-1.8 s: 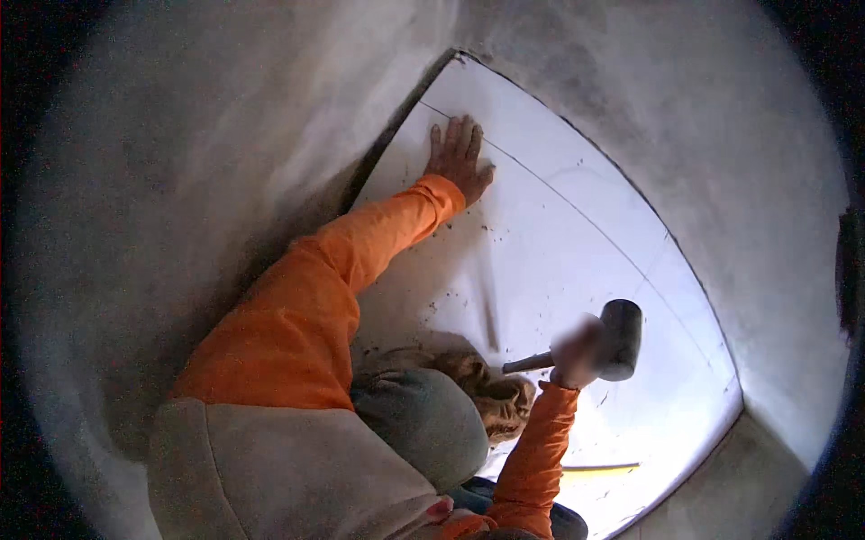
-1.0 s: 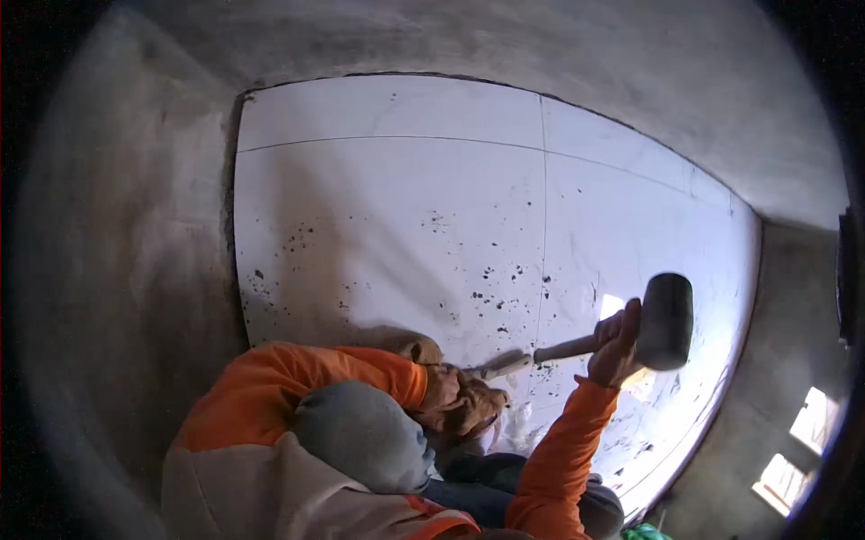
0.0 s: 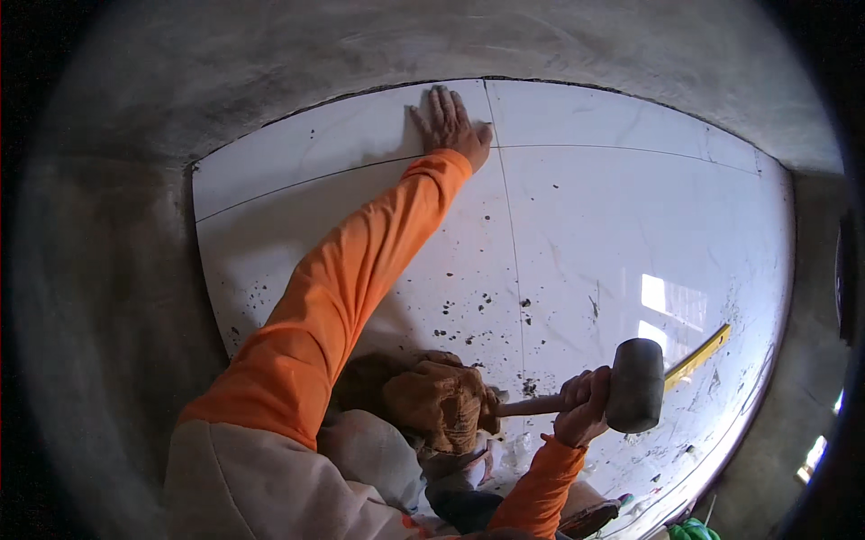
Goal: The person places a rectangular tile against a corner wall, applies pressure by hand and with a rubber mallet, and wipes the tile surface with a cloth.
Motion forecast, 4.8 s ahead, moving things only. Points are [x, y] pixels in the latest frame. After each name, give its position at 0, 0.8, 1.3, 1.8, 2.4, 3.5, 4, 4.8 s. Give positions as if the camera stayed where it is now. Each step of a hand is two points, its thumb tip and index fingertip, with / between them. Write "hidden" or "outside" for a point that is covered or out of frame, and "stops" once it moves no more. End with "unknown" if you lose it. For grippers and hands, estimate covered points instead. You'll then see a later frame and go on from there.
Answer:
rubber mallet with wooden handle: [603, 393] [535, 359] [484, 81] [345, 113] [373, 101] [367, 139] [374, 110] [399, 119]
brown cloth: [426, 398] [412, 414] [361, 412] stops
left hand: [492, 127]/[454, 93] [410, 446]/[421, 437] [301, 153]/[282, 127] [291, 152]/[268, 128] [296, 152]/[275, 127] [295, 153]/[278, 127] [335, 134]/[311, 106] [324, 130]/[310, 106]
right hand: [601, 369]/[594, 394] [527, 329]/[528, 349] [410, 175]/[406, 185] [342, 191]/[354, 216] [347, 193]/[364, 214] [362, 218]/[366, 247] [375, 199]/[387, 223] [400, 196]/[406, 213]

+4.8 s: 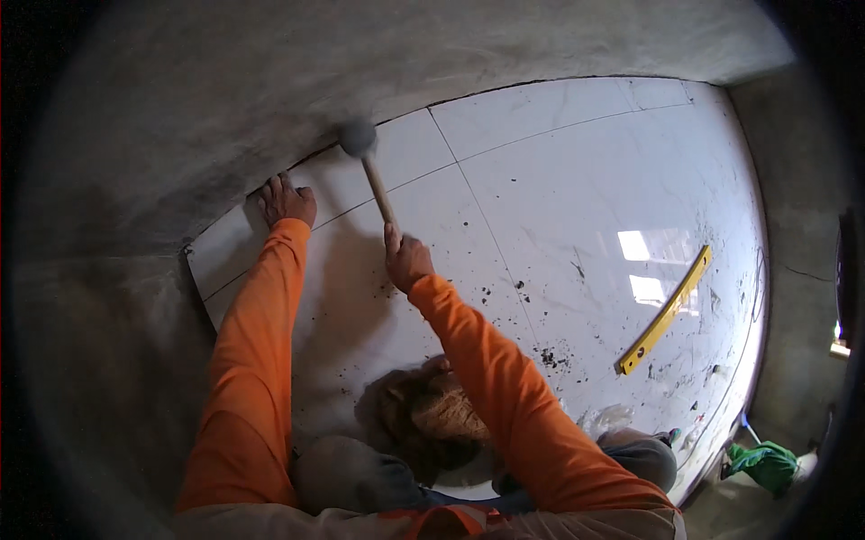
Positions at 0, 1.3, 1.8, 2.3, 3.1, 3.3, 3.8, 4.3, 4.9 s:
rubber mallet with wooden handle: [368, 162] [416, 114] [429, 93] [342, 154] [348, 127] [329, 150] [299, 185] [306, 204] [479, 316]
left hand: [299, 189]/[279, 170] [300, 197]/[280, 179] [317, 162]/[304, 149] [292, 201]/[278, 186] [271, 205]/[264, 195] [270, 204]/[262, 189] [251, 222]/[244, 209] [261, 215]/[250, 207] [247, 279]/[213, 290]
right hand: [388, 226]/[396, 240] [410, 234]/[409, 260] [401, 208]/[413, 226] [376, 232]/[383, 264] [349, 244]/[367, 260] [360, 245]/[379, 269] [339, 262]/[354, 280] [347, 259]/[364, 286] [495, 374]/[512, 391]

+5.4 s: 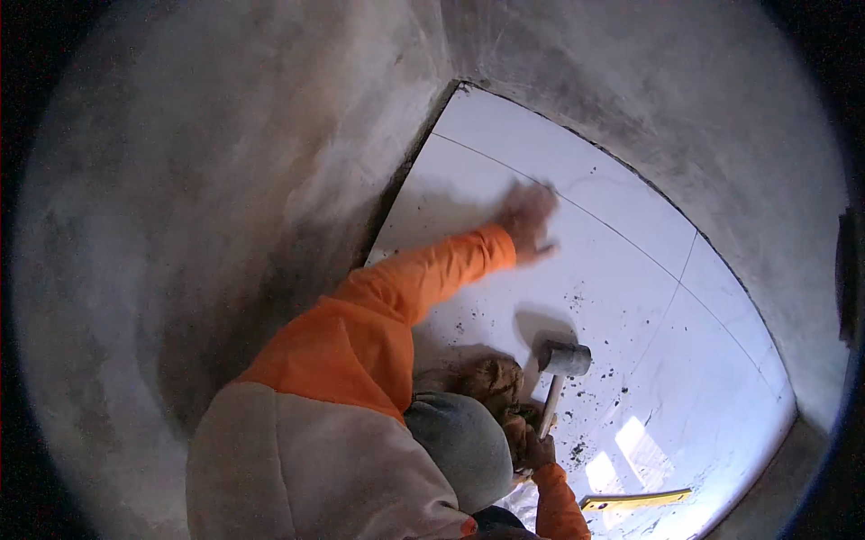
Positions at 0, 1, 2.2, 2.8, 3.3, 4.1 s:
rubber mallet with wooden handle: [558, 378] [674, 147] [563, 120] [587, 105] [515, 106] [541, 112]
left hand: [553, 243]/[554, 196] [483, 135]/[462, 114] [475, 138]/[455, 117] [466, 141]/[445, 120] [469, 142]/[449, 122] [455, 143]/[447, 123]
right hand: [528, 427]/[521, 436] [591, 206]/[593, 206] [545, 196]/[544, 210] [543, 184]/[541, 196] [514, 189]/[521, 206] [521, 198]/[529, 211]

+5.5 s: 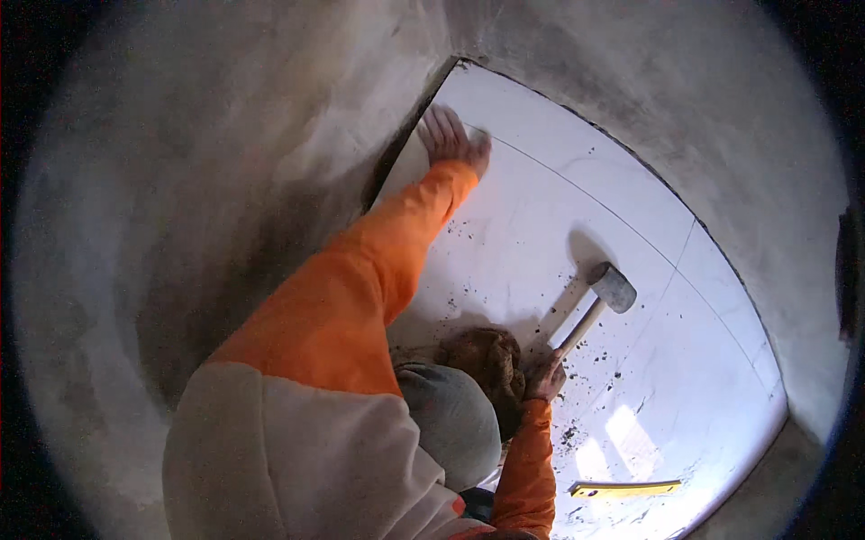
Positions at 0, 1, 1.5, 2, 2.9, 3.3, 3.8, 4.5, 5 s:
rubber mallet with wooden handle: [599, 305] [609, 327] [617, 336] [692, 281] [689, 236] [614, 302] [596, 318] stops
left hand: [486, 138]/[450, 110] [633, 268]/[653, 243] [658, 278]/[677, 269] [631, 189]/[641, 159] unknown
right hand: [561, 350]/[540, 364] [545, 365]/[530, 362] [550, 365]/[531, 367] [624, 314]/[613, 325] [642, 273]/[629, 284] [570, 352]/[560, 348] [670, 221]/[693, 216] [645, 298]/[671, 309] [651, 317]/[677, 327]

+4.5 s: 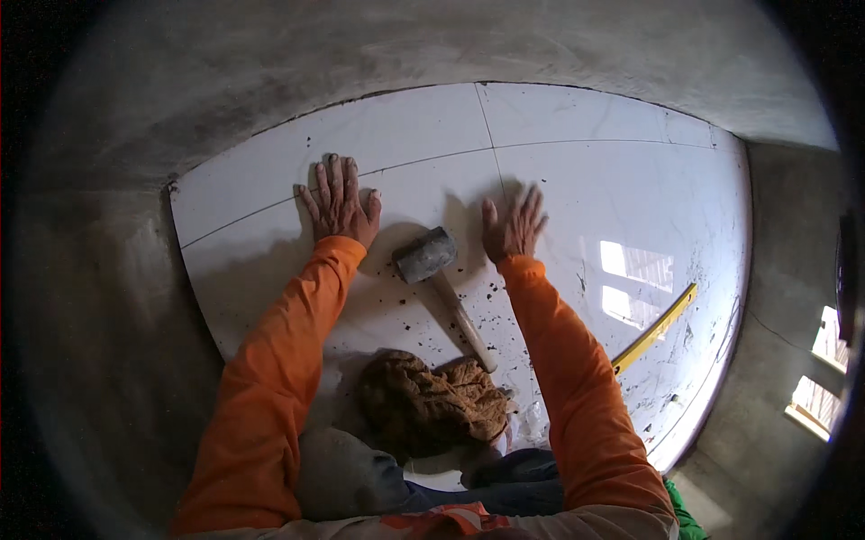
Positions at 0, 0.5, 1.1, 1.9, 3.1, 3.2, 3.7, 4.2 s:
rubber mallet with wooden handle: [439, 279] [439, 279] [439, 279] [439, 279] [611, 272] [632, 291] [633, 302] [633, 302]
brown cloth: [432, 402] [432, 402] [432, 402] [432, 402] [354, 377] [296, 314] [459, 168] [522, 364]
left hand: [370, 198]/[348, 162] [373, 189]/[349, 157] [221, 226]/[185, 223] [224, 204]/[189, 213] [286, 360]/[284, 354] [225, 317]/[229, 306] [473, 165]/[447, 144] [531, 399]/[543, 368]
right hand: [487, 204]/[525, 186] [514, 207]/[550, 190] [516, 261]/[550, 245] [514, 261]/[551, 247] [595, 300]/[593, 306] [617, 315]/[614, 322] [610, 255]/[620, 251] [533, 344]/[556, 330]

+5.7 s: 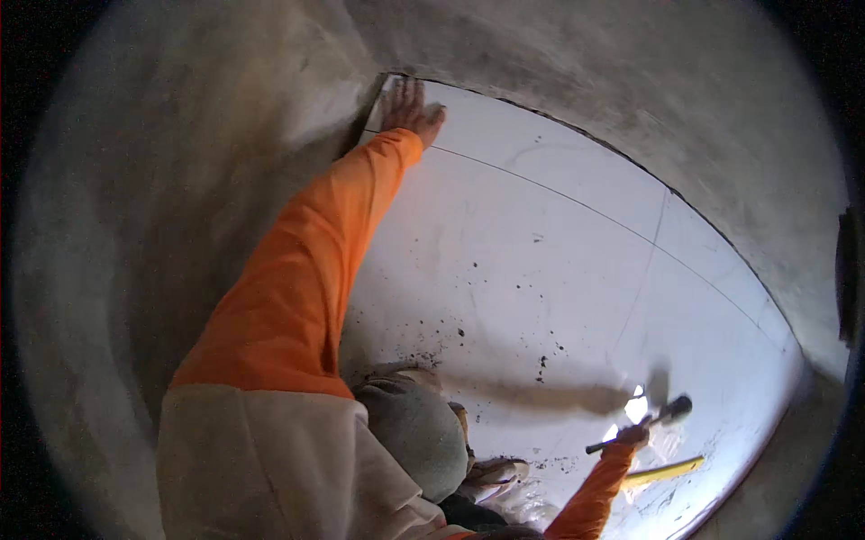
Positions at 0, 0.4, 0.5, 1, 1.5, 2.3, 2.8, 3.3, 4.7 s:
rubber mallet with wooden handle: [654, 420] [718, 319] [668, 205] [456, 41] [412, 58] [362, 48] [355, 47] [535, 119] [492, 378]
left hand: [442, 108]/[418, 77] [423, 115]/[407, 79] [421, 118]/[409, 85] [421, 113]/[421, 90] [412, 119]/[414, 96] [407, 125]/[413, 100] [406, 124]/[414, 98] [414, 123]/[425, 97] [610, 307]/[633, 280]
right hand: [647, 420]/[644, 416] [707, 305]/[683, 301] [698, 190]/[668, 209] [479, 53]/[467, 48] [388, 82]/[398, 68] [356, 73]/[382, 42] [358, 74]/[378, 45] [484, 167]/[495, 136] [461, 388]/[475, 392]

